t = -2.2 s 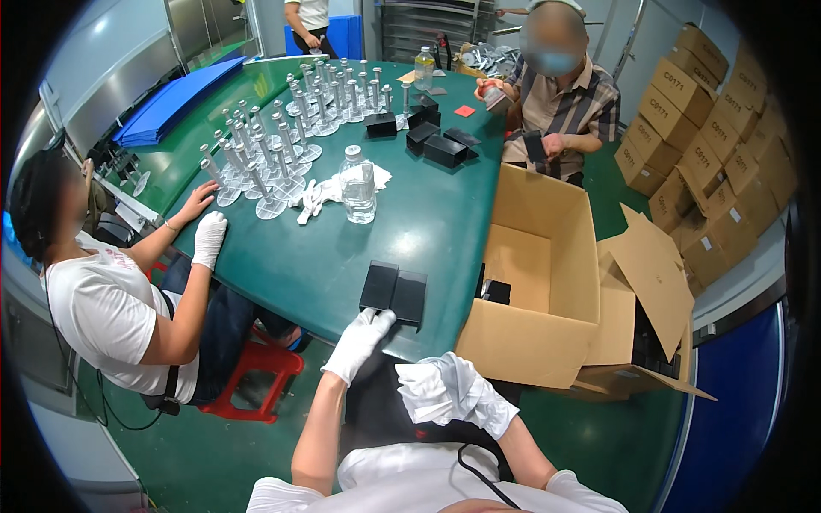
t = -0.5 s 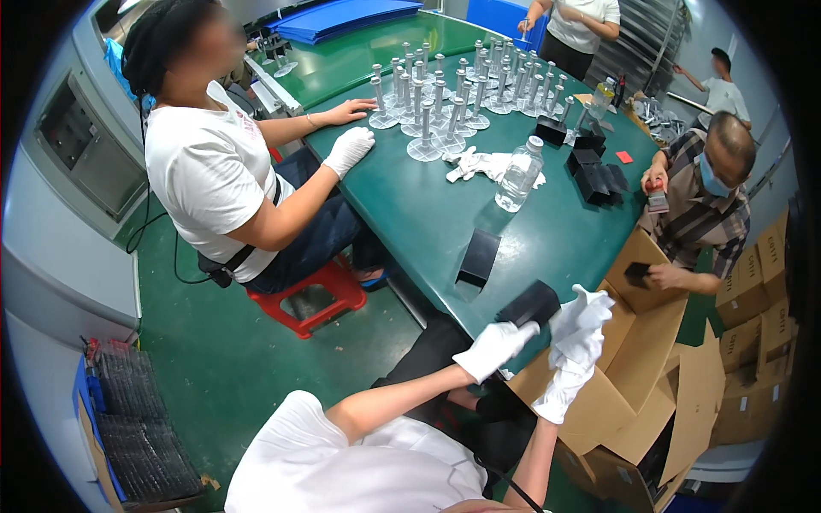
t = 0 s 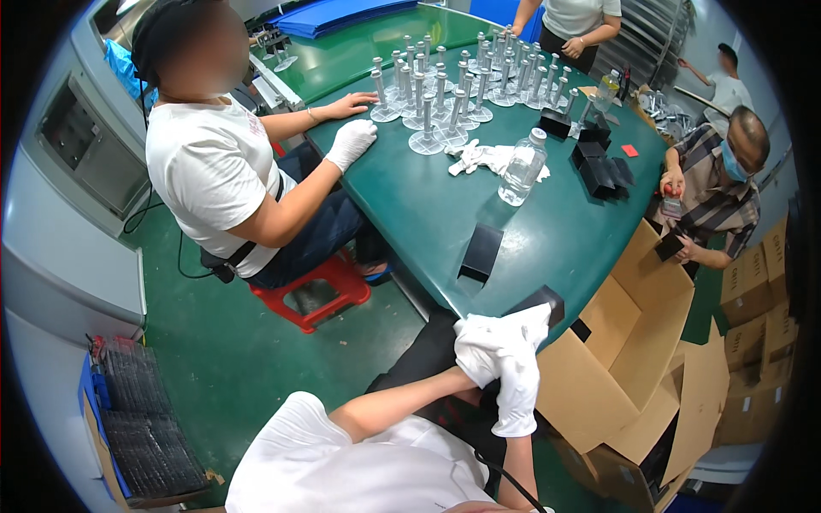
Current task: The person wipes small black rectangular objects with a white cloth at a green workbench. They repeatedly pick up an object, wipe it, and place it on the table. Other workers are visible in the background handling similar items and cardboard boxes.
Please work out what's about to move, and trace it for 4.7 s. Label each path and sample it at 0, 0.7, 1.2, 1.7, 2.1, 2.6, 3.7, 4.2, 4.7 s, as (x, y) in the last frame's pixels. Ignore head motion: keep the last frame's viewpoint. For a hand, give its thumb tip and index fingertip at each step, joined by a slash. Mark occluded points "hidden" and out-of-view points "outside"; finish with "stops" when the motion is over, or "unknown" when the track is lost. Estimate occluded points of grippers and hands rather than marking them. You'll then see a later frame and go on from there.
white wiping cloth: (498, 341) (516, 326) (517, 322) (528, 325) (526, 327) (530, 329) (520, 327) (572, 334) (548, 277)
black rectangular plastic shell: (481, 253) (419, 193) (349, 55) (349, 55) (349, 55) (349, 55) (349, 55) hidden hidden
black rectangular plastic shell: (540, 307) (455, 195) (481, 208) (481, 208) (481, 208) (481, 208) hidden hidden hidden
black rectangular plastic shell: hidden hidden hidden hidden (527, 198) (518, 224) (525, 214) (526, 262) (512, 289)
black rectangular plastic shell: hidden hidden hidden hidden (557, 213) (557, 238) (557, 238) (546, 291) (544, 301)
left hand: (521, 355)/(522, 342) (443, 222)/(452, 227) (606, 208)/(623, 191) (611, 182)/(602, 180) (536, 237)/(543, 233) (508, 252)/(541, 268) (530, 245)/(514, 247) (518, 290)/(508, 286) (510, 319)/(506, 315)
right hand: (515, 354)/(517, 336) (530, 330)/(527, 320) (511, 317)/(517, 307) (522, 321)/(527, 309) (523, 317)/(527, 309) (541, 326)/(534, 313) (538, 328)/(530, 312) (580, 342)/(574, 331) (532, 273)/(547, 253)

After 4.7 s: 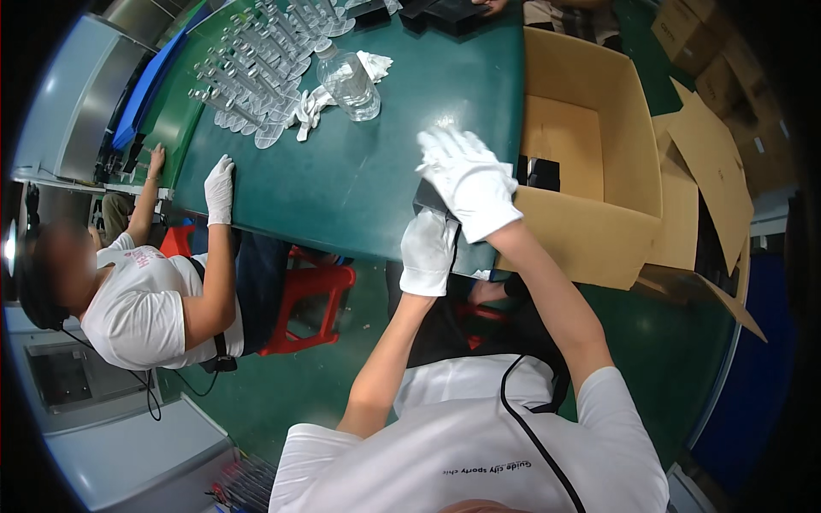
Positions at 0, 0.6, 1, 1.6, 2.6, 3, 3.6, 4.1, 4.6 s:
white wiping cloth: (449, 160) (489, 172) (461, 226) (508, 230) (457, 268) (476, 292) (495, 264) (430, 229) (497, 246)
black rectangular plastic shell: (427, 196) (437, 182) (406, 181) (434, 248) (497, 312) (413, 201) (388, 206) (390, 207) (378, 206)
black rectangular plastic shell: (466, 185) (474, 202) (451, 186) (508, 295) (592, 308) (452, 237) (388, 251) stops
left hand: (450, 222)/(443, 221) (446, 219)/(439, 225) (425, 208)/(423, 204) (440, 264)/(445, 242) (488, 288)/(495, 271) (433, 236)/(426, 216) (384, 216)/(397, 239) (404, 240)/(417, 235) (423, 259)/(446, 269)
right hand: (429, 170)/(429, 139) (479, 168)/(477, 142) (456, 263)/(457, 221) (499, 252)/(477, 217) (452, 308)/(423, 278) (492, 259)/(477, 257) (534, 224)/(506, 218) (430, 256)/(417, 227) (534, 225)/(510, 204)

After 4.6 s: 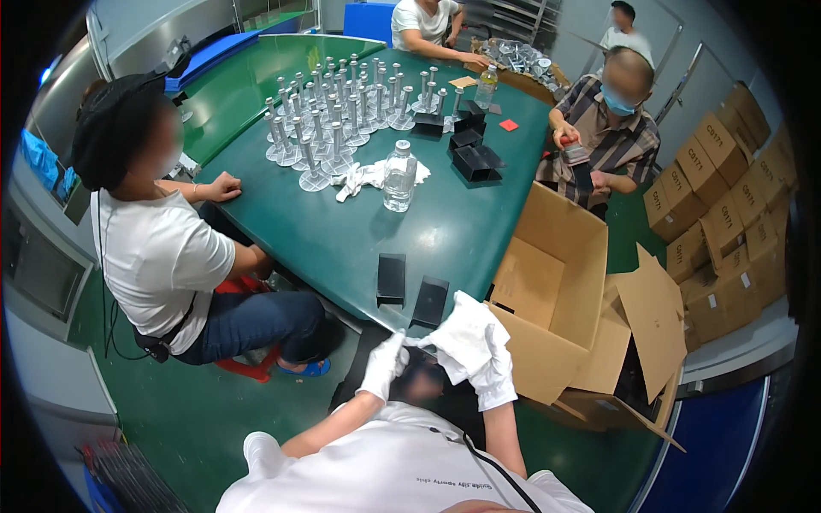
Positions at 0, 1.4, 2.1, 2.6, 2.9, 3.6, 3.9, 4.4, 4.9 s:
white wiping cloth: (462, 337) (454, 346) (444, 364) (468, 330) (476, 317) (496, 307) (487, 307) (464, 275) (461, 276)
clear plastic bottle: (399, 178) (399, 178) (399, 178) (406, 168) (408, 173) (457, 260) (457, 260) (421, 212) (404, 195)
black rectangular plastic shell: (391, 278) (391, 278) (331, 201) (325, 190) stops
black rectangular plastic shell: (430, 301) (430, 301) (360, 211) (357, 202) stops
left hand: (399, 332)/(412, 346) (390, 331)/(377, 324) (337, 230)/(328, 224) (421, 187)/(382, 160) (424, 189)/(404, 169) (440, 264)/(469, 252) (439, 264)/(471, 254) (430, 230)/(421, 204) (449, 233)/(458, 219)
right hand: (494, 328)/(479, 311) (479, 330)/(462, 319) (472, 342)/(443, 338) (498, 314)/(464, 302) (514, 302)/(480, 286) (530, 296)/(504, 277) (522, 293)/(496, 279) (504, 265)/(477, 247) (460, 271)/(472, 254)

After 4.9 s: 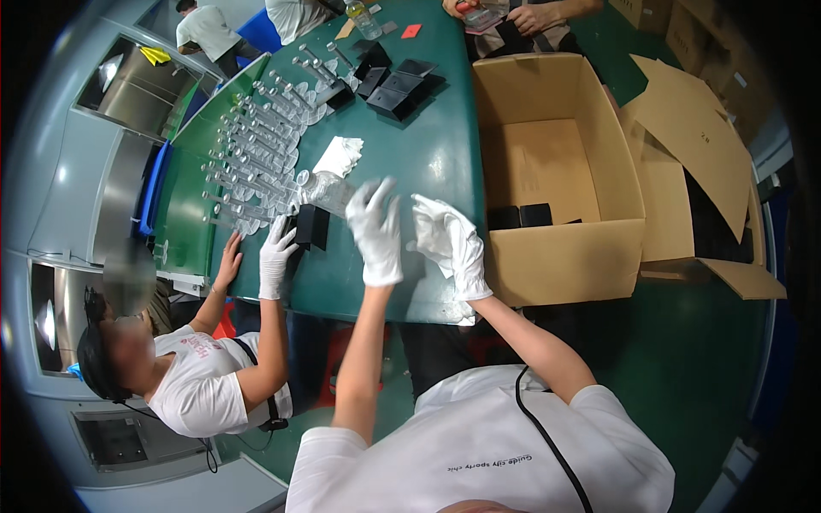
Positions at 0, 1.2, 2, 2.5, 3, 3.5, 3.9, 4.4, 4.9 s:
white wiping cloth: (435, 233) (467, 239) (456, 243) (458, 259) (478, 280) (427, 236) (409, 261) (491, 215) (449, 333)
black rectangular plastic shell: hidden (380, 199) (389, 250) (387, 245) (392, 246) (415, 256) (415, 256) (415, 255) (378, 262)
black rectangular plastic shell: hidden (413, 187) (423, 207) (425, 221) (429, 235) (442, 236) (452, 236) (447, 243) (402, 261)
left hand: (395, 200)/(391, 182) (411, 216)/(413, 208) (390, 288)/(411, 277) (410, 262)/(416, 271) (416, 266)/(412, 277) (439, 279)/(432, 280) (433, 275)/(430, 273) (441, 269)/(439, 286) (388, 279)/(391, 266)
right hand: (427, 231)/(433, 202) (488, 227)/(474, 222) (462, 214)/(449, 217) (468, 222)/(443, 227) (485, 244)/(473, 243) (422, 246)/(415, 223) (386, 309)/(373, 289) (503, 208)/(494, 191) (468, 307)/(455, 303)

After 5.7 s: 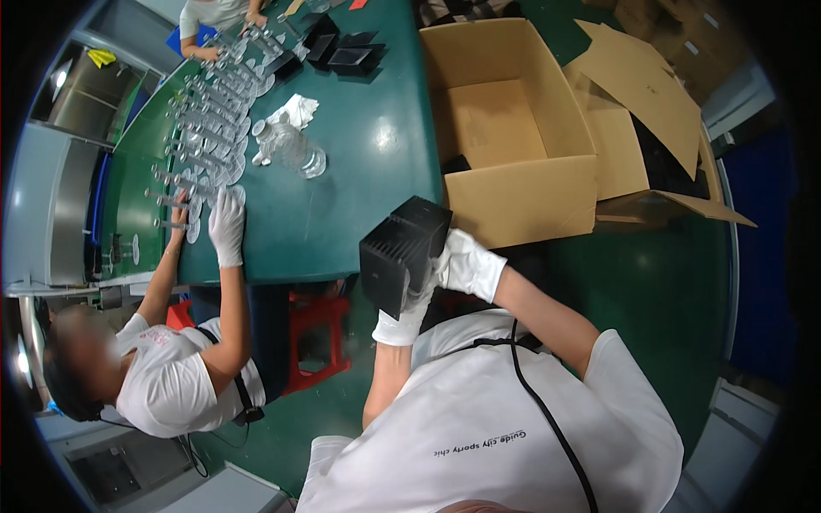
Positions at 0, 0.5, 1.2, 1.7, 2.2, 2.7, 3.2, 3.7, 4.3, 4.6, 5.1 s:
white wiping cloth: (448, 263) (444, 273) (349, 226) (426, 285) (437, 269) (390, 209) (464, 223) (393, 257) (425, 268) (417, 252) (408, 248)
black rectangular plastic shell: (390, 265) (350, 224) (338, 232) (329, 237) (346, 218) (346, 218) (346, 218) (346, 218) (323, 215) (255, 225) (242, 217)
black rectangular plastic shell: (421, 228) (388, 216) (387, 215) (378, 219) (378, 219) (389, 217) (398, 215) (380, 218) (353, 213) (280, 213) (268, 202)
left hand: (421, 269)/(418, 260) (396, 239)/(383, 237) (344, 276)/(345, 251) (358, 250)/(349, 254) (347, 255)/(339, 245) (372, 233)/(394, 220) (415, 249)/(417, 231) (397, 250)/(398, 243) (339, 239)/(331, 237) (286, 251)/(271, 248) (388, 79)/(370, 51)
right hand: (423, 223)/(402, 232) (453, 250)/(441, 250) (347, 267)/(328, 236) (430, 278)/(422, 274) (459, 228)/(438, 241) (402, 249)/(389, 225) (476, 223)/(471, 196) (413, 276)/(398, 265) (438, 216)/(410, 235) (430, 206)/(408, 219) (406, 247)/(410, 231)

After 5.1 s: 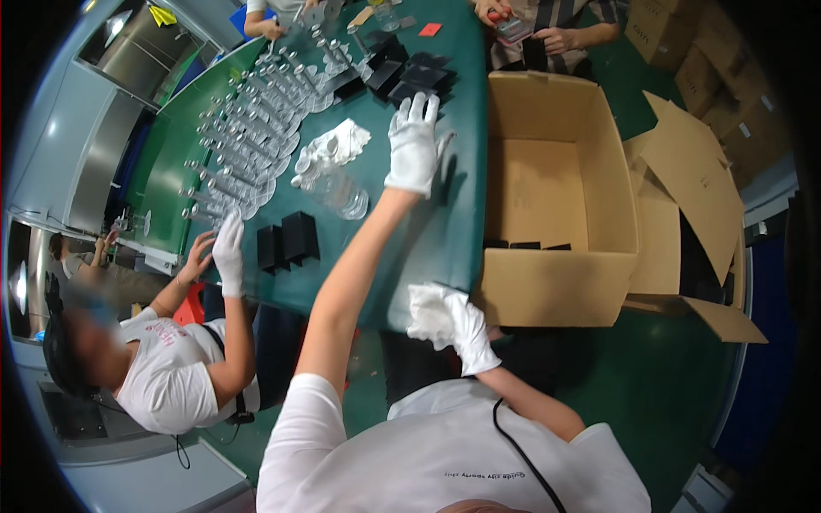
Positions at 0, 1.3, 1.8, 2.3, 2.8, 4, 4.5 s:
white wiping cloth: (434, 314) (465, 290) (447, 253) (423, 267) (503, 264) (475, 331) (433, 287)
black rectangular plastic shell: hidden (379, 231) (390, 232) (382, 225) (410, 243) (420, 241) (420, 299)
black rectangular plastic shell: hidden (415, 224) (424, 209) (401, 208) (444, 255) (449, 258) (444, 311)
left hand: (450, 132)/(436, 96) (421, 274)/(423, 220) (394, 270)/(402, 257) (407, 260)/(410, 246) (425, 278)/(414, 277) (416, 273)/(421, 268) (407, 295)/(417, 282)
right hand: (432, 314)/(440, 298) (493, 255)/(462, 256) (458, 218)/(443, 222) (432, 223)/(408, 235) (549, 242)/(502, 231) (487, 300)/(472, 292) (450, 319)/(430, 292)

